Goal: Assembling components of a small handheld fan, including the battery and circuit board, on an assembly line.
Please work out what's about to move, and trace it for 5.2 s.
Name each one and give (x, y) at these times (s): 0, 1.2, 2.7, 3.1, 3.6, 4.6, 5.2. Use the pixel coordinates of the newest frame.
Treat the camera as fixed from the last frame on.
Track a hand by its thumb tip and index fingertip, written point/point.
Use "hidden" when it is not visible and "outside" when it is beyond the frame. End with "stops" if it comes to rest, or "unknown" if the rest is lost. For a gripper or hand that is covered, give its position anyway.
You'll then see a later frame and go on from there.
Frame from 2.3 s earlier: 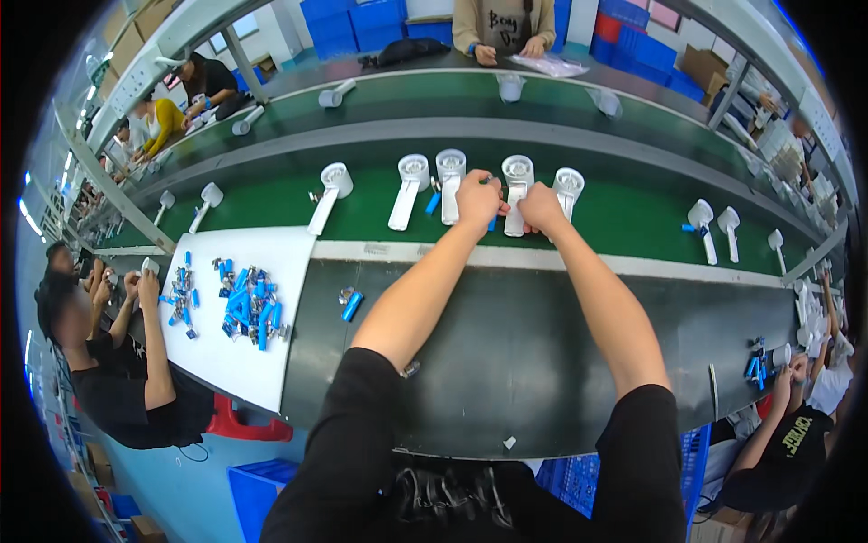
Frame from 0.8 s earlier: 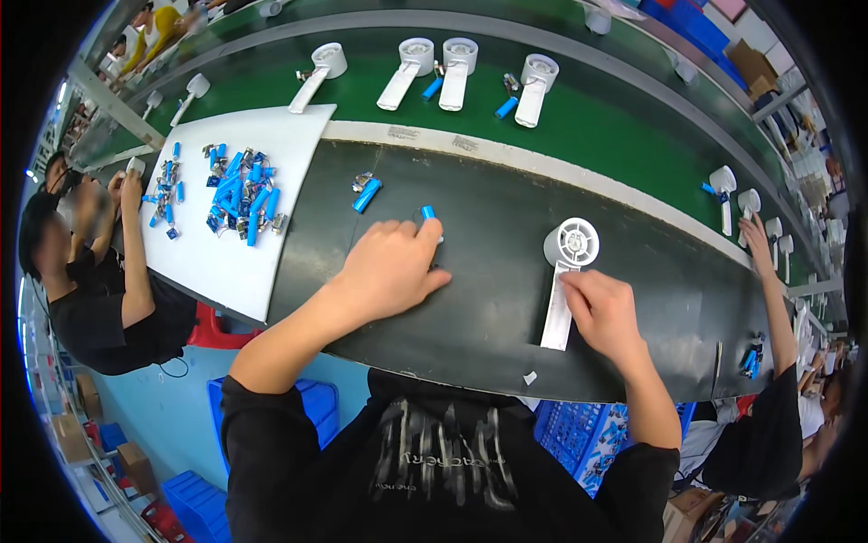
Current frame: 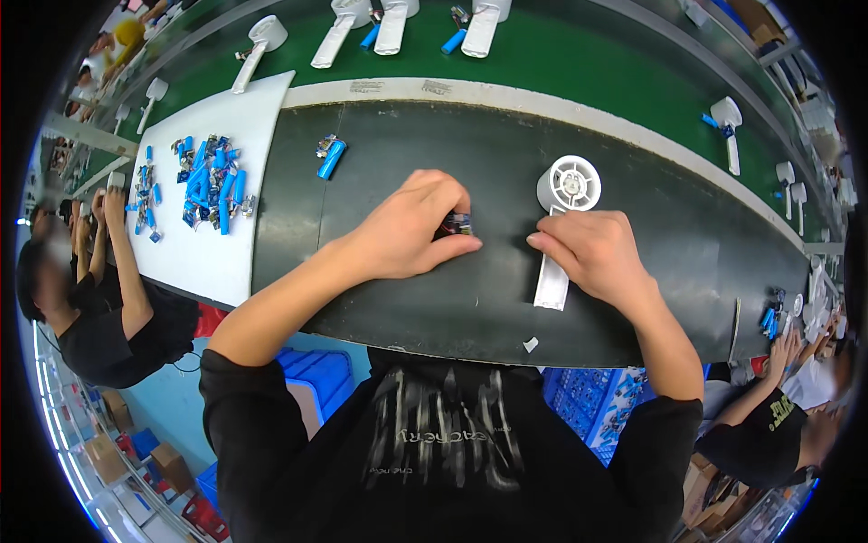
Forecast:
circuit board with blue battery: (457, 224) (512, 215) (509, 233) (506, 251) (509, 272) (517, 236) (550, 238)
left hand: (468, 245)/(460, 211) (514, 210)/(525, 199) (523, 220)/(522, 212) (525, 237)/(527, 216) (525, 245)/(541, 215) (531, 207)/(542, 213) (536, 214)/(541, 226)
right hand: (542, 241)/(550, 229) (548, 229)/(552, 220) (555, 240)/(558, 229) (558, 243)/(561, 232) (558, 255)/(561, 236) (564, 228)/(567, 222) (559, 233)/(562, 227)

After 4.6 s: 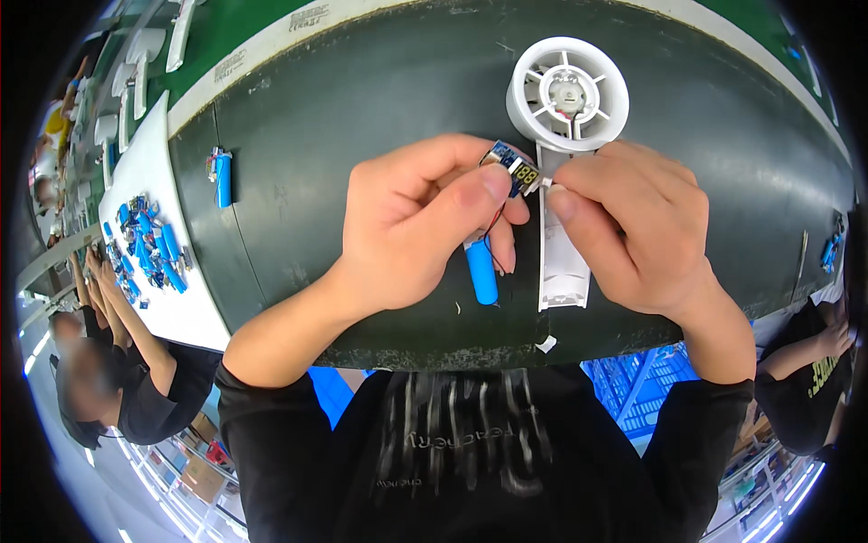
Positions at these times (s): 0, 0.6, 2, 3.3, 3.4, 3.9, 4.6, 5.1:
white handheld fan housing: (566, 147) (551, 154) (547, 159) (547, 161) (545, 162) (551, 155) (550, 155) (558, 155)
circuit board with blue battery: (510, 171) (524, 182) (526, 177) (529, 178) (526, 181) (536, 175) (533, 176) (501, 222)
left hand: (491, 176)/(519, 173) (504, 183)/(523, 195) (508, 185)/(516, 203) (506, 185)/(515, 203) (499, 188)/(512, 195) (503, 181)/(517, 178) (496, 185)/(513, 181) (510, 261)/(526, 233)
right hand: (565, 196)/(568, 188) (557, 203)/(560, 195) (553, 209)/(554, 205) (551, 198)/(558, 199) (547, 201)/(554, 202) (559, 200)/(563, 199) (557, 200)/(562, 205) (564, 199)/(568, 204)

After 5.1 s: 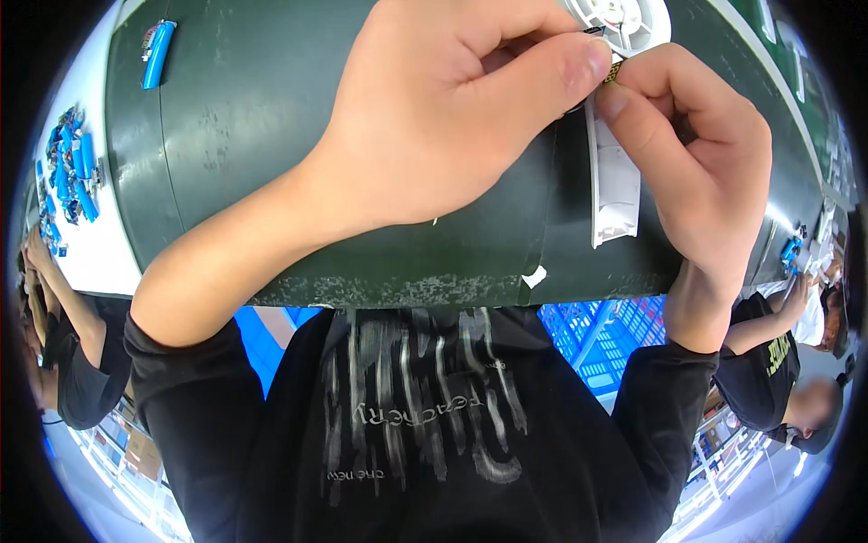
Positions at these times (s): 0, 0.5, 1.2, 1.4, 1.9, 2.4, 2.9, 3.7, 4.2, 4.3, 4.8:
white handheld fan housing: (618, 52) (623, 52) (617, 57) (624, 57) (634, 60) (626, 57) (591, 85) (577, 67) (566, 76) stops
circuit board with blue battery: (609, 65) (606, 76) (607, 77) (615, 78) (617, 83) (622, 80) (557, 129) (538, 118) (530, 128) (532, 125) (536, 135)
left hand: (624, 112)/(629, 92) (594, 56)/(580, 80) (628, 94)/(616, 88) (607, 67)/(591, 70) (585, 49)/(580, 92) (587, 63)/(582, 84) (518, 143)/(560, 82) (506, 114)/(539, 60) (505, 138)/(541, 76) (506, 137)/(543, 75) (505, 144)/(555, 79)
right hand: (616, 100)/(619, 107) (616, 105)/(620, 112) (614, 105)/(619, 117) (619, 105)/(622, 118) (626, 113)/(627, 122) (617, 108)/(619, 120) (578, 140)/(592, 123) (576, 144)/(587, 120) (578, 148)/(608, 148) stops

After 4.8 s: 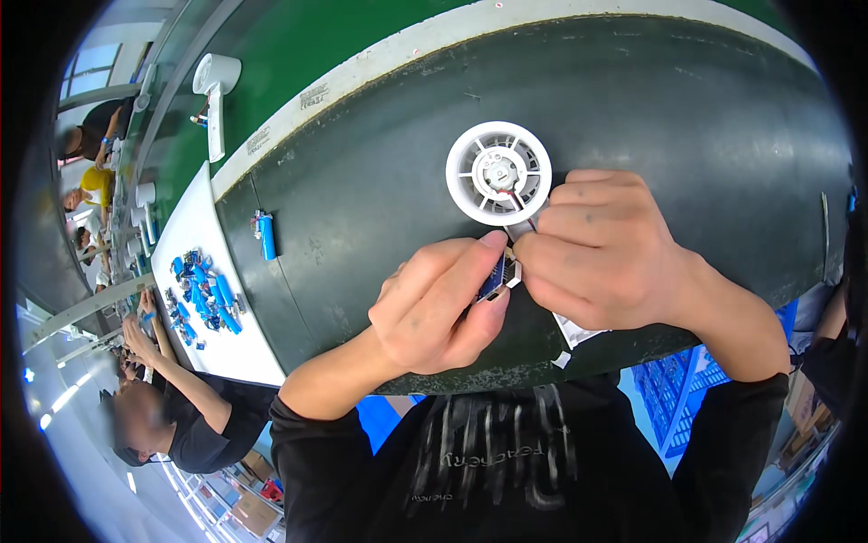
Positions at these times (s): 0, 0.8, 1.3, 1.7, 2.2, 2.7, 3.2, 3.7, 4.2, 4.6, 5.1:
white handheld fan housing: (511, 217) (520, 220) (532, 197) (527, 197) (527, 195) (524, 198) (526, 200) (530, 198) (527, 200) stops
circuit board with blue battery: (499, 274) (497, 261) (506, 228) (513, 227) (516, 228) (512, 226) (514, 223) (512, 231) (510, 227) stops
left hand: (488, 282)/(493, 235) (489, 269)/(491, 236) (483, 226)/(504, 269) (488, 226)/(506, 268) (494, 228)/(503, 266) (494, 233)/(504, 263) (493, 232)/(502, 251) (489, 231)/(508, 255) (484, 232)/(505, 251) stops
right hand: (542, 263)/(553, 260) (545, 273)/(547, 258) (544, 240)/(545, 232) (542, 242)/(542, 234) (546, 247)/(553, 243) (542, 243)/(548, 238) (540, 244)/(545, 234) (545, 246)/(551, 241) (541, 248)/(546, 244) (539, 248)/(537, 238) (538, 249)/(538, 240)

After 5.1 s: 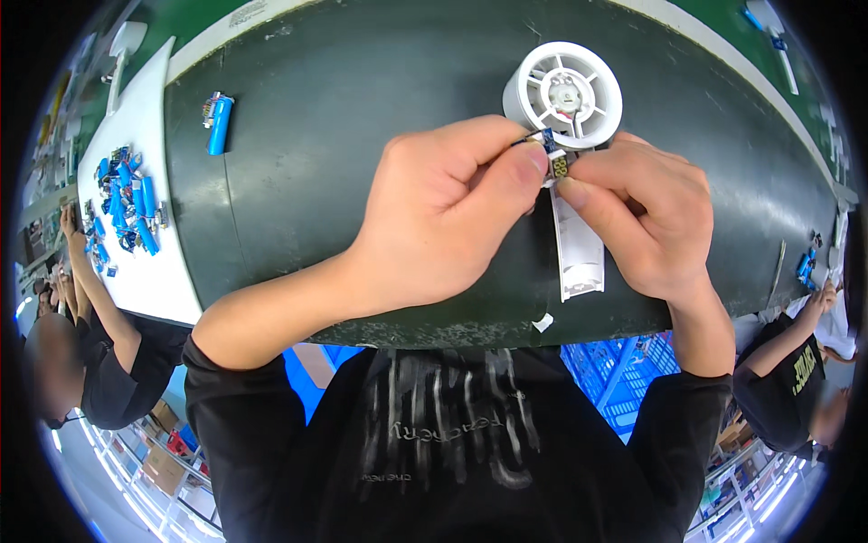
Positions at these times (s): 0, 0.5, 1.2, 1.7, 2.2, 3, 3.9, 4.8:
circuit board with blue battery: (553, 157) (554, 163) (557, 162) (563, 169) (567, 166) (568, 167) (560, 164) (563, 178)
left hand: (532, 152)/(534, 181) (533, 167)/(521, 182) (537, 159)/(528, 181) (544, 164)/(536, 185) (545, 163)/(540, 181) (548, 165)/(542, 183) (546, 160)/(532, 182) (545, 177)/(533, 189)
right hand: (570, 192)/(575, 182) (569, 198)/(573, 188) (575, 201)/(581, 196) (579, 207)/(587, 206) (581, 205)/(591, 203) (583, 205)/(596, 209) (580, 197)/(586, 201) (570, 211)/(580, 205)

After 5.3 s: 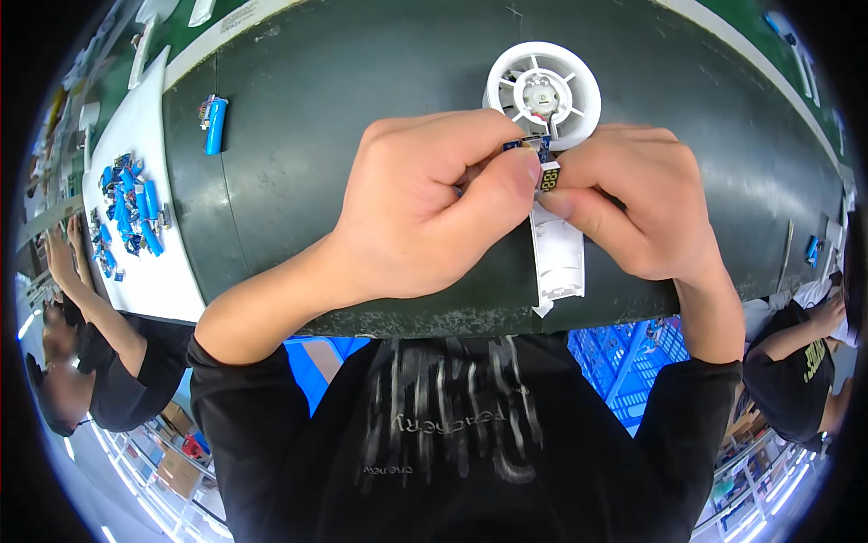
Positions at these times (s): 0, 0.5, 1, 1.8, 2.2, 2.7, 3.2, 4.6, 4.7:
circuit board with blue battery: (545, 167) (541, 167) (537, 154) (547, 169) (550, 166) (554, 177) (559, 186) (491, 193) (501, 204)
left hand: (526, 165)/(513, 178) (524, 166)/(510, 187) (515, 155)/(507, 174) (528, 167)/(518, 182) (529, 169)/(521, 179) (533, 174)/(516, 191) (533, 179)/(518, 193) (480, 200)/(494, 143) (480, 211)/(498, 155)
right hand: (550, 205)/(566, 195) (553, 204)/(567, 199) (555, 189)/(563, 190) (558, 205)/(571, 191) (563, 204)/(573, 194) (568, 205)/(579, 203) (568, 217)/(581, 208) (539, 194)/(550, 178) (538, 189)/(548, 176)

